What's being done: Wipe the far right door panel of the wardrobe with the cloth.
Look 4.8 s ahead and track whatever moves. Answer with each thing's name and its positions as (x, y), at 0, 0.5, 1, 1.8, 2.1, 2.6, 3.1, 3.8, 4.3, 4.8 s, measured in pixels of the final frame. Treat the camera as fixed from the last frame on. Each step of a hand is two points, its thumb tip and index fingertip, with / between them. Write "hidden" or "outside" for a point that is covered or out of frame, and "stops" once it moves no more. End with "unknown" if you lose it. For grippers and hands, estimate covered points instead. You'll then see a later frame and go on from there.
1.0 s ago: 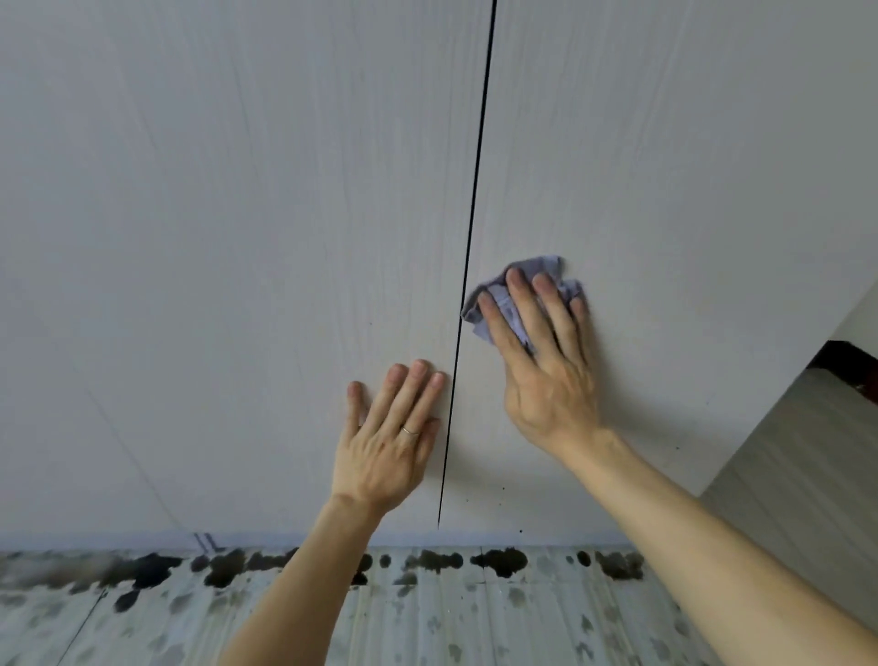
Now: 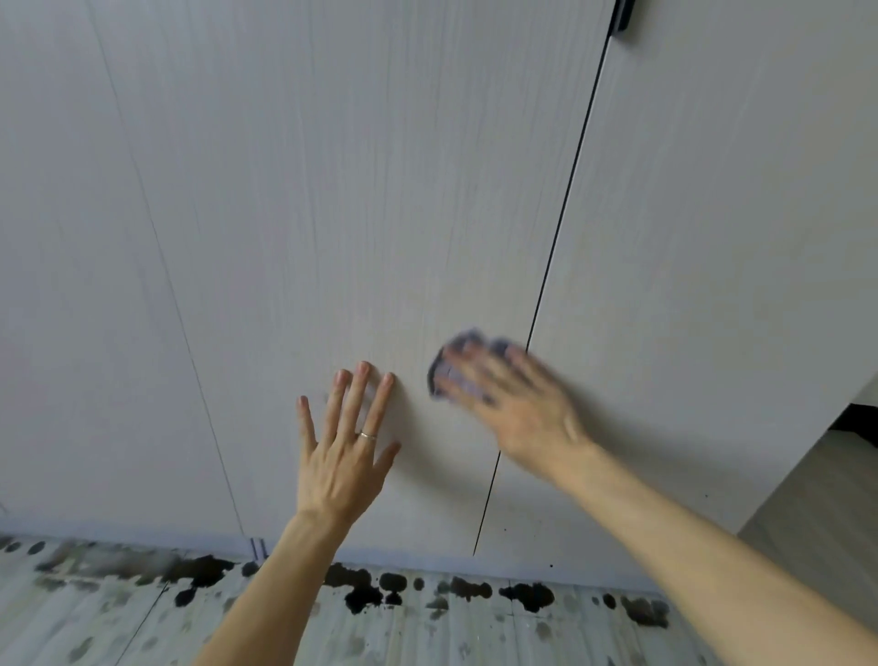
purple cloth: (469, 364) (565, 409) (758, 365) (715, 448) (674, 558) (630, 561) (609, 562) (527, 547) (582, 506) (550, 495)
left hand: (393, 442)/(375, 372) (507, 410)/(514, 353) (518, 413)/(507, 355) (559, 418)/(500, 372) (562, 417)/(498, 372) (548, 425)/(504, 373) (506, 459)/(514, 409) (502, 463)/(510, 412) (501, 461)/(507, 413) (495, 459)/(502, 413)
right hand: (493, 396)/(445, 363) (581, 437)/(542, 402) (734, 392)/(756, 349) (676, 459)/(721, 436) (673, 553)/(676, 539) (638, 550)/(629, 538) (621, 566)/(617, 557) (528, 563)/(542, 544) (576, 549)/(573, 495) (561, 528)/(533, 492)

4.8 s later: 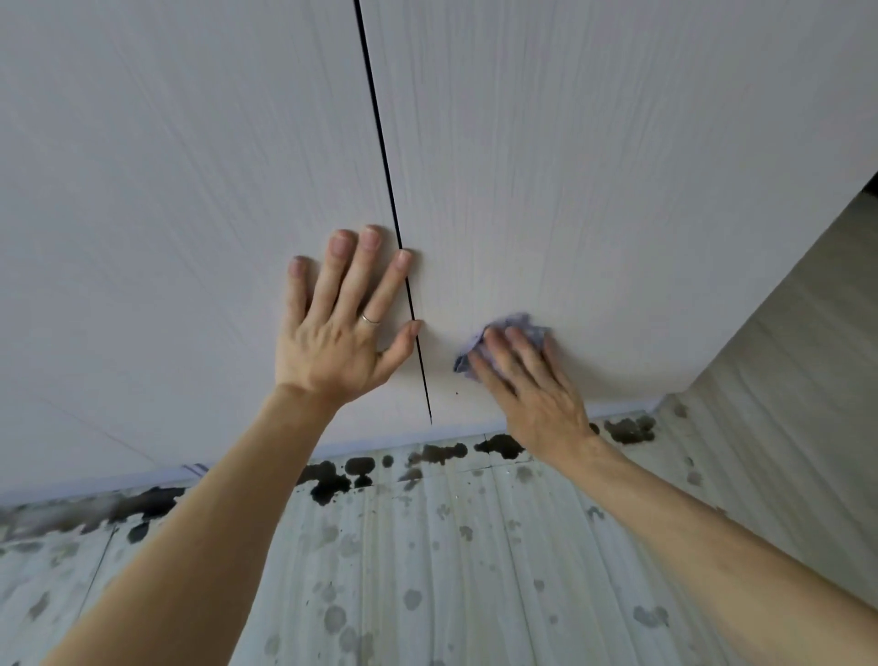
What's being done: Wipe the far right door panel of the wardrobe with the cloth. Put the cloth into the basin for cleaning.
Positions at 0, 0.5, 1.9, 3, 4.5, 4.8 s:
purple cloth: (499, 343) (455, 401) (672, 360) (783, 87) hidden hidden
left hand: (412, 317)/(392, 248) (410, 318)/(392, 254) (412, 320)/(392, 257) (322, 196)/outside unknown
right hand: (518, 379)/(476, 346) (481, 415)/(431, 400) (635, 373)/(682, 347) (824, 99)/(834, 49) unknown

